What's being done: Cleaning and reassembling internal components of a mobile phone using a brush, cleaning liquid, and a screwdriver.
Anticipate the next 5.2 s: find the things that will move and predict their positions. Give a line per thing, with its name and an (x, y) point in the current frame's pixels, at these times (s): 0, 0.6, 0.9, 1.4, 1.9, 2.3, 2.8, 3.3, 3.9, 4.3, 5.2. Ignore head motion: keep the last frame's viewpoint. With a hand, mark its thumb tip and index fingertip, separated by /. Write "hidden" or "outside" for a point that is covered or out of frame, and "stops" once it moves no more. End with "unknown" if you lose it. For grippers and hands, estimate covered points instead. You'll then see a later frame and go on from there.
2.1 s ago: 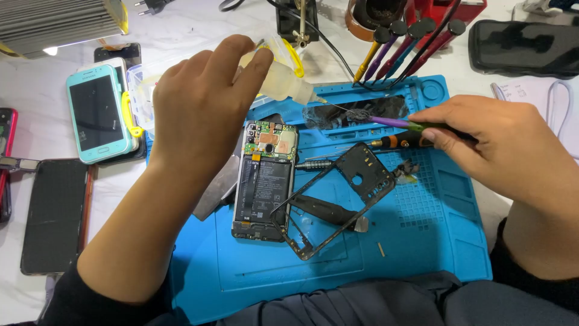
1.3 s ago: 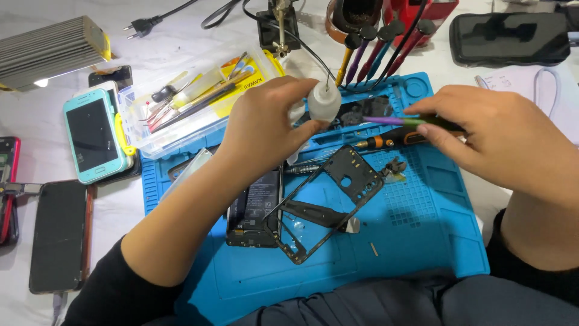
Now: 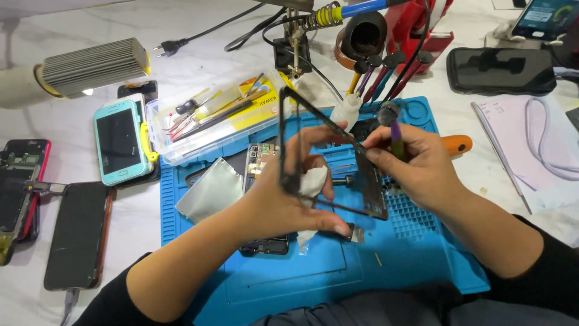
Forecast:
purple and green toothbrush: (396, 140) (359, 142) (354, 144) (346, 151) (349, 148) (361, 140) (357, 137) (364, 129) (371, 140) (362, 151) (377, 148)
black phone midframe: (333, 161) (296, 156) (294, 156) (310, 171) (302, 167) (288, 158) (274, 155) (265, 156) (273, 166) (259, 161) (329, 228)
crumpled white tissue: (311, 188) (283, 181) (282, 182) (295, 190) (287, 186) (275, 178) (263, 173) (256, 169) (267, 175) (254, 168) (288, 203)
left hand: (343, 232)/(339, 134) (314, 198)/(299, 129) (317, 199)/(301, 127) (331, 217)/(319, 141) (327, 212)/(309, 136) (314, 202)/(295, 127) (302, 197)/(280, 120) (301, 191)/(273, 120) (306, 203)/(284, 123) (302, 193)/(270, 113) (306, 171)/(315, 155)
right hand: (368, 153)/(367, 148) (373, 143)/(355, 132) (364, 146)/(351, 134) (356, 155)/(345, 140) (359, 153)/(350, 138) (371, 143)/(359, 130) (366, 141)/(356, 126) (375, 134)/(364, 121) (382, 148)/(370, 133) (375, 157)/(364, 143) (361, 170)/(356, 162)

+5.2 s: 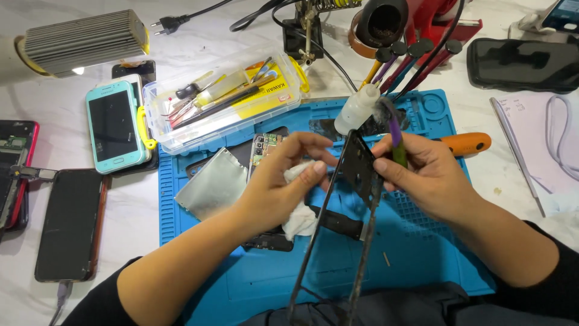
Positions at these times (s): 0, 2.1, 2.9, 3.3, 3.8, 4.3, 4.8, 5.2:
purple and green toothbrush: (397, 143) hidden hidden hidden (381, 140) (358, 146) (353, 152) (362, 150)
black phone midframe: (342, 226) (312, 216) (309, 214) (304, 215) (298, 201) (296, 201) (305, 217) (300, 215)
crumpled white tissue: (301, 199) (299, 230) (298, 230) (295, 226) (293, 209) (291, 207) (296, 223) (292, 223)
left hand: (323, 165)/(332, 149) (326, 194)/(352, 193) (324, 186)/(351, 193) (287, 149)/(357, 186) (271, 130)/(345, 188) (271, 129)/(341, 191) (280, 139)/(347, 207) (274, 137)/(355, 178)

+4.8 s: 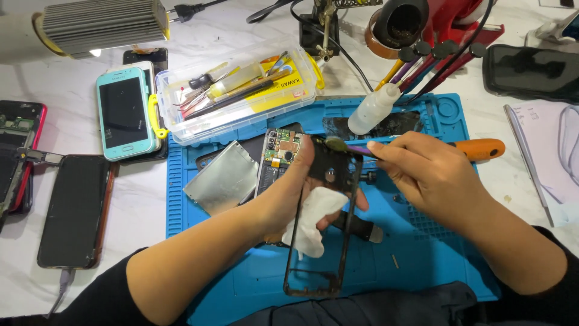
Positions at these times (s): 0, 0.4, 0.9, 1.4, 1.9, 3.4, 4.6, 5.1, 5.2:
purple and green toothbrush: (371, 153) (381, 152) (355, 171) (365, 159) (382, 144) (370, 167) (372, 154) (354, 150) (351, 154)
black phone midframe: (323, 216) (318, 214) (323, 219) (323, 219) (320, 201) (310, 188) (323, 172) (337, 185) (329, 182)
crumpled white tissue: (313, 221) (310, 221) (314, 225) (315, 227) (309, 210) (307, 196) (316, 184) (333, 204) (324, 198)
left hand: (302, 136)/(365, 208) (298, 134)/(374, 179) (304, 138)/(376, 145) (306, 142)/(377, 150) (294, 128)/(347, 115) (272, 133)/(320, 108) (300, 152)/(297, 99) (325, 170)/(339, 128) (312, 163)/(324, 123)
right hand: (388, 162)/(371, 147) (390, 163)/(379, 145) (379, 176)/(363, 166) (393, 163)/(373, 154) (401, 152)/(387, 139) (396, 178)/(377, 164) (386, 174)/(374, 149) (372, 168)/(362, 151) (372, 170)/(357, 155)

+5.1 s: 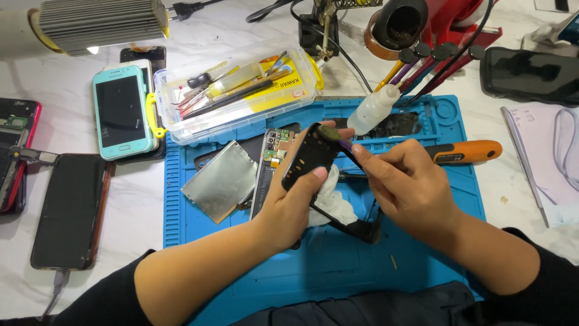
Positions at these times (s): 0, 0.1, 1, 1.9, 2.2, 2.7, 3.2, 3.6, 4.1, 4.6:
purple and green toothbrush: (351, 149) (348, 152) (348, 162) (373, 161) (382, 160) (394, 159) (355, 157) (354, 161) (371, 152) (373, 154)
black phone midframe: (335, 183) (326, 180) (324, 182) (312, 169) (318, 175) (316, 171) (307, 162) (320, 174) (292, 150) (293, 150)
crumpled white tissue: (330, 201) (322, 195) (319, 198) (303, 181) (310, 190) (324, 200) (318, 191) (329, 201) (304, 179) (305, 180)
left hand: (323, 167)/(336, 126) (310, 160)/(322, 121) (304, 158)/(322, 127) (272, 131)/(293, 110) (280, 138)/(303, 114) (356, 227)/(344, 137) (349, 216)/(331, 131) (359, 232)/(347, 140) (337, 206)/(317, 115) (332, 201)/(318, 118)
right hand: (369, 166)/(359, 149) (369, 168)/(354, 153) (370, 181)/(353, 166) (382, 176)/(378, 155) (371, 177)/(374, 152) (389, 175)/(386, 141) (377, 174)/(364, 153) (381, 177)/(363, 159) (389, 169)/(377, 145) (394, 165)/(379, 145)

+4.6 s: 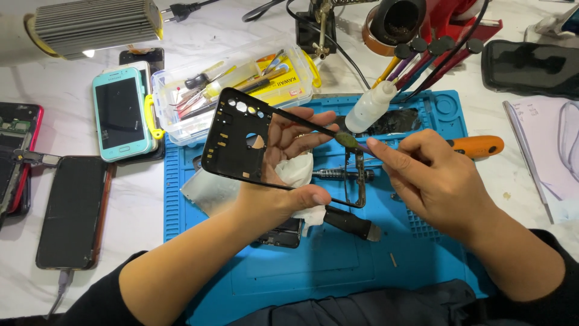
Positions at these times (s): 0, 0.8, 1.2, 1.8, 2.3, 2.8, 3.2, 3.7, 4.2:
purple and green toothbrush: (370, 151) (366, 158) (418, 140) (401, 148) (371, 160) (368, 159) (378, 159) (383, 151) (379, 155)
black phone midframe: (285, 149) (295, 153) (274, 140) (299, 183) (288, 165) (281, 163) (277, 152) (273, 151) (294, 194)
crumpled white tissue: (298, 179) (308, 185) (292, 170) (332, 209) (324, 199) (317, 193) (318, 199) (315, 195) (314, 187)
left hand: (324, 200)/(311, 117) (330, 199)/(321, 123) (313, 190)/(300, 107) (363, 254)/(355, 139) (358, 227)/(348, 138) (358, 222)/(340, 132) (353, 221)/(335, 130) (351, 219)/(330, 121) (354, 211)/(334, 121)
right hand: (391, 163)/(376, 143) (396, 167)/(372, 150) (417, 154)/(406, 140) (380, 171)/(377, 166) (390, 171)/(373, 151) (392, 167)/(373, 151) (394, 170)/(376, 150) (402, 160)/(386, 143) (400, 168)/(381, 149)

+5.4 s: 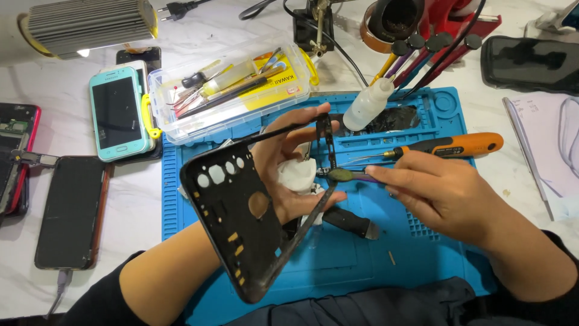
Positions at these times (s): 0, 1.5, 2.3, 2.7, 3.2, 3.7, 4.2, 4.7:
translucent squeeze bottle with needle tip: (367, 105) (369, 110) (324, 94) (307, 89) (297, 96) (304, 99) (303, 101) (378, 131)
purple and green toothbrush: (373, 178) (398, 96) (420, 131) (415, 134) (408, 139) (406, 142) (406, 142) (446, 114)
black phone midframe: (264, 195) (286, 145) (239, 102) (223, 89) (230, 103) (233, 117) (242, 122) (256, 124)
crumpled white tissue: (298, 176) (304, 224) (263, 179) (247, 155) (245, 153) (246, 156) (246, 157) (292, 206)
left hand: (342, 200)/(319, 114) (320, 190)/(347, 146) (284, 160)/(311, 124) (270, 147)/(298, 125) (260, 159)/(281, 122) (270, 163)/(279, 129) (274, 164)/(281, 131) (306, 185)/(330, 147)
right hand: (397, 186)/(376, 166) (371, 108)/(379, 89) (417, 110)/(407, 105) (409, 109)/(392, 111) (399, 114)/(382, 117) (395, 120)/(380, 123) (396, 119)/(381, 124) (442, 98)/(410, 79)

